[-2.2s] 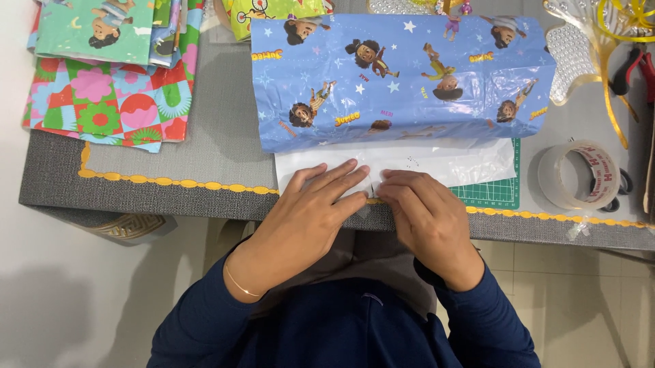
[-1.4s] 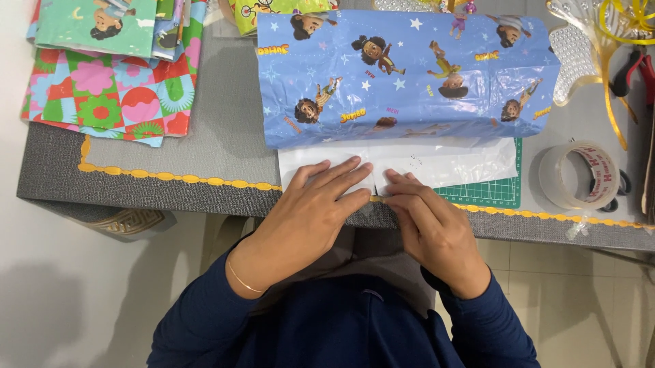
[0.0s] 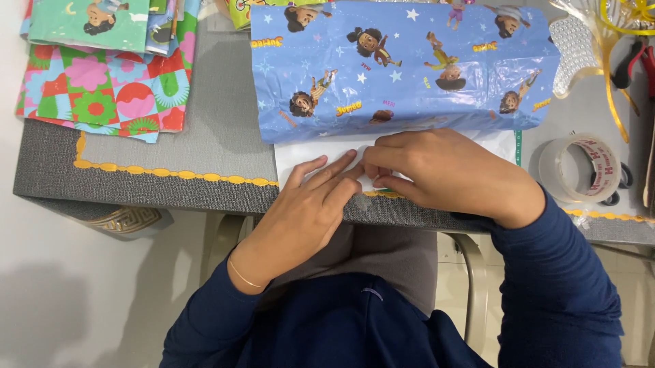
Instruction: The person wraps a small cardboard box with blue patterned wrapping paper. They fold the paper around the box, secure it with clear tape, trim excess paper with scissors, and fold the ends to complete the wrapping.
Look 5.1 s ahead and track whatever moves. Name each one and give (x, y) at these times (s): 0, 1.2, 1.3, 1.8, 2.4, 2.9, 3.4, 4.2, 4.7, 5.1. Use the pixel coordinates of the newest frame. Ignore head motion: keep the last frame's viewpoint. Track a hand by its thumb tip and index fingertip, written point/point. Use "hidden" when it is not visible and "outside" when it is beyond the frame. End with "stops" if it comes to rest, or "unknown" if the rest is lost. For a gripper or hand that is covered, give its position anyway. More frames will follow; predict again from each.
box in blue patterned wrapping paper: (401, 78) (402, 78) (402, 78) (400, 78) (401, 76) (407, 71) (410, 78) (413, 76) (408, 80) (402, 94)
roll of clear tape: (579, 170) (579, 170) (579, 170) (579, 170) (579, 170) (579, 170) (579, 170) (578, 168) (573, 204) (503, 244)
left hand: (344, 198)/(358, 194) (344, 199)/(353, 194) (345, 198)/(354, 194) (347, 199)/(360, 186) (323, 166)/(333, 167) (316, 123)/(329, 129) (325, 126)/(339, 119) (385, 109)/(407, 107) (381, 111)/(393, 107) (503, 264)/(542, 245)
right hand: (382, 184)/(372, 177) (379, 183)/(374, 176) (378, 184)/(373, 173) (373, 168)/(374, 150) (395, 186)/(400, 168) (454, 140)/(467, 148) (457, 121)/(466, 117) (551, 183)/(594, 174) (630, 259)/(610, 243) (589, 279)/(556, 275)

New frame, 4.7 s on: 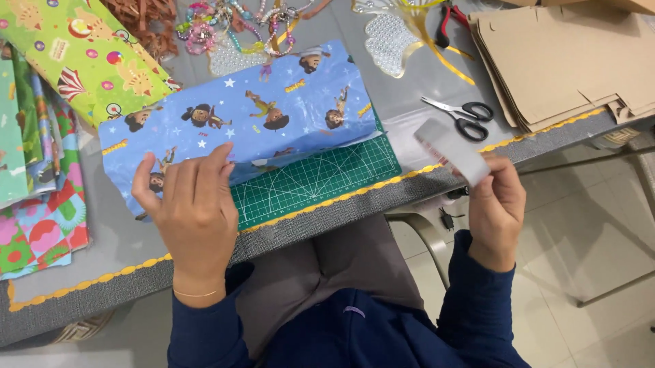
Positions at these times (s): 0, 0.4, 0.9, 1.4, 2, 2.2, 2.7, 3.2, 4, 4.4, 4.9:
roll of clear tape: (451, 151) (405, 210) (411, 233) (438, 225) (462, 157) (469, 145) (452, 138) (443, 148) stops
black-handled scissors: (461, 114) (461, 114) (461, 114) (461, 114) (461, 114) (472, 113) (522, 122) (520, 129) (514, 122) (522, 120) (495, 126)
left hand: (221, 155)/(227, 149) (347, 231)/(362, 204) (393, 233)/(412, 222) (457, 218)/(457, 223) (492, 138)/(483, 143) (484, 121)/(479, 125) (477, 101)/(471, 105) (472, 103)/(468, 108) (475, 136)/(471, 112) (460, 142)/(480, 90) (456, 146)/(474, 77)
right hand: (487, 178)/(474, 171) (449, 210)/(434, 218) (447, 213)/(435, 232) (462, 202)/(449, 208) (493, 124)/(493, 114) (480, 132)/(481, 115) (533, 135)/(517, 106) (530, 151)/(520, 108) (524, 139)/(513, 105) (521, 144)/(520, 99) (499, 142)/(504, 109)

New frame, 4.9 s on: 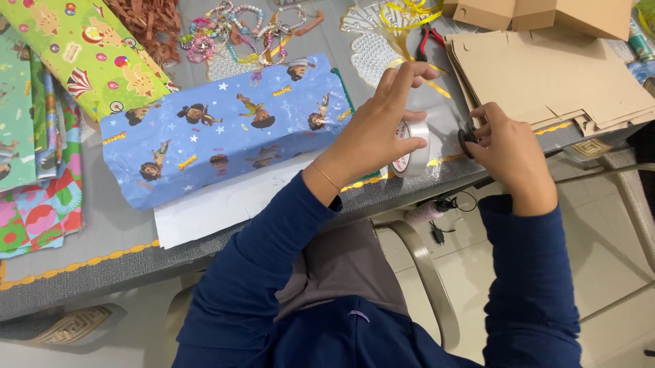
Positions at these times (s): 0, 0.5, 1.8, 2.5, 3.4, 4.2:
roll of clear tape: (410, 147) (409, 140) (428, 126) stops
black-handled scissors: (468, 135) (448, 136) stops
left hand: (424, 146)/(434, 83) (411, 135)/(405, 72) (272, 225)/(222, 170) (266, 235)/(258, 186) (206, 176)/(211, 192) (215, 163)/(208, 161)
right hand: (471, 149)/(475, 119) (414, 160)/(416, 146) (317, 181)/(321, 189) (280, 189)/(282, 191) (275, 178)/(260, 162) (271, 146)/(266, 111)

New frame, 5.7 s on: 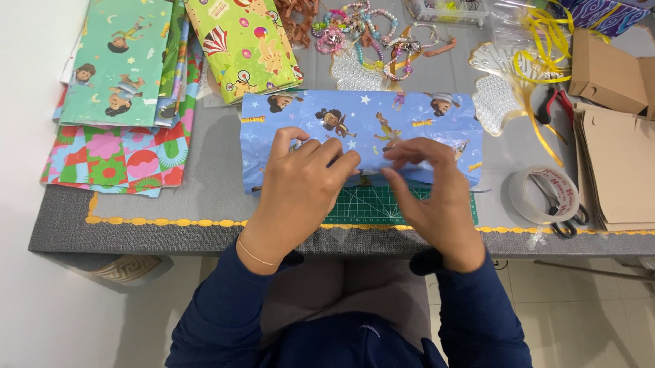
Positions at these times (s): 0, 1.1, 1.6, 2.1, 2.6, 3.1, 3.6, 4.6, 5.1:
box in blue patterned wrapping paper: (361, 138) (360, 139) (359, 139) (360, 139) (362, 139) (364, 139) (365, 145) (370, 153) (374, 155)
left hand: (345, 150)/(344, 166) (331, 150)/(339, 158) (340, 167)/(335, 165) (339, 163)/(335, 166) (341, 177)/(342, 172) (333, 179)/(352, 178) (303, 139)/(324, 128) (332, 201)/(329, 153) (340, 215)/(341, 167)
right hand: (386, 172)/(403, 146) (356, 170)/(357, 168) (359, 167)/(356, 166) (347, 165)/(353, 160) (368, 136)/(367, 122) (446, 186)/(441, 184) (431, 244)/(445, 237) (452, 256)/(453, 240) (516, 192)/(516, 193)

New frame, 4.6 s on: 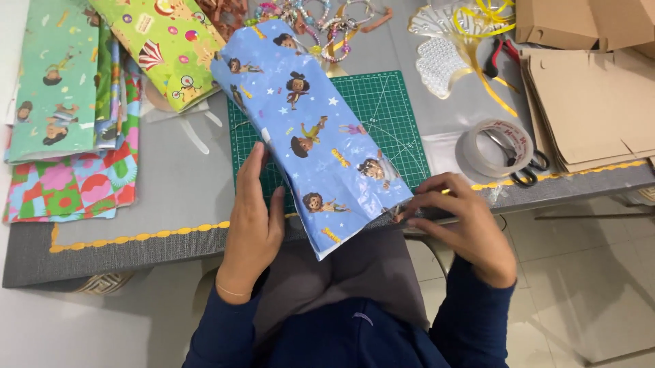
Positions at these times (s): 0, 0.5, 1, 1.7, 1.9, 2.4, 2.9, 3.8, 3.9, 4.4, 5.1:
box in blue patterned wrapping paper: (307, 136) (307, 137) (305, 139) (331, 147) (335, 145) (338, 132) (336, 134) (334, 132) (335, 133) stops
left hand: (278, 189)/(261, 143) (287, 201)/(273, 154) (280, 206)/(267, 155) (305, 210)/(285, 151) (298, 201)/(295, 149) (311, 188)/(305, 139) (326, 203)/(302, 138) (328, 195)/(342, 184) (327, 196)/(341, 186) (339, 214)/(340, 180) (336, 195)/(337, 183)
right hand: (411, 222)/(410, 206) (446, 147)/(448, 148) unknown

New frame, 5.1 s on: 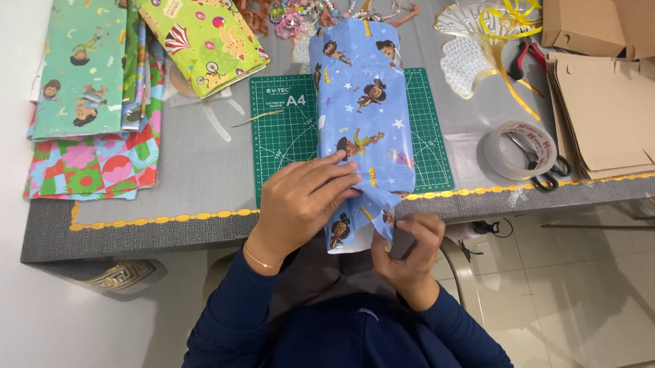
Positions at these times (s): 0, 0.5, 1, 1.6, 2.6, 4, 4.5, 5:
box in blue patterned wrapping paper: (363, 128) (365, 132) (366, 127) (369, 128) (366, 136) (349, 136) (350, 139) (365, 143)
black-handled scissors: (541, 165) (541, 165) (541, 165) (541, 165) (571, 168) (379, 278) (384, 278) (400, 282)
left hand: (358, 189)/(360, 177) (359, 190)/(361, 178) (356, 188)/(361, 177) (350, 191)/(359, 168) (392, 249)/(383, 257) (354, 252)/(353, 258) (353, 252)/(354, 258) (357, 258)/(357, 264)
right hand: (385, 229)/(400, 226) (381, 260)/(405, 246) (394, 248)/(391, 250) (369, 285)/(374, 282) (594, 187)/(591, 169) (385, 299)/(369, 268) (384, 294)/(371, 264) (407, 304)/(382, 271)

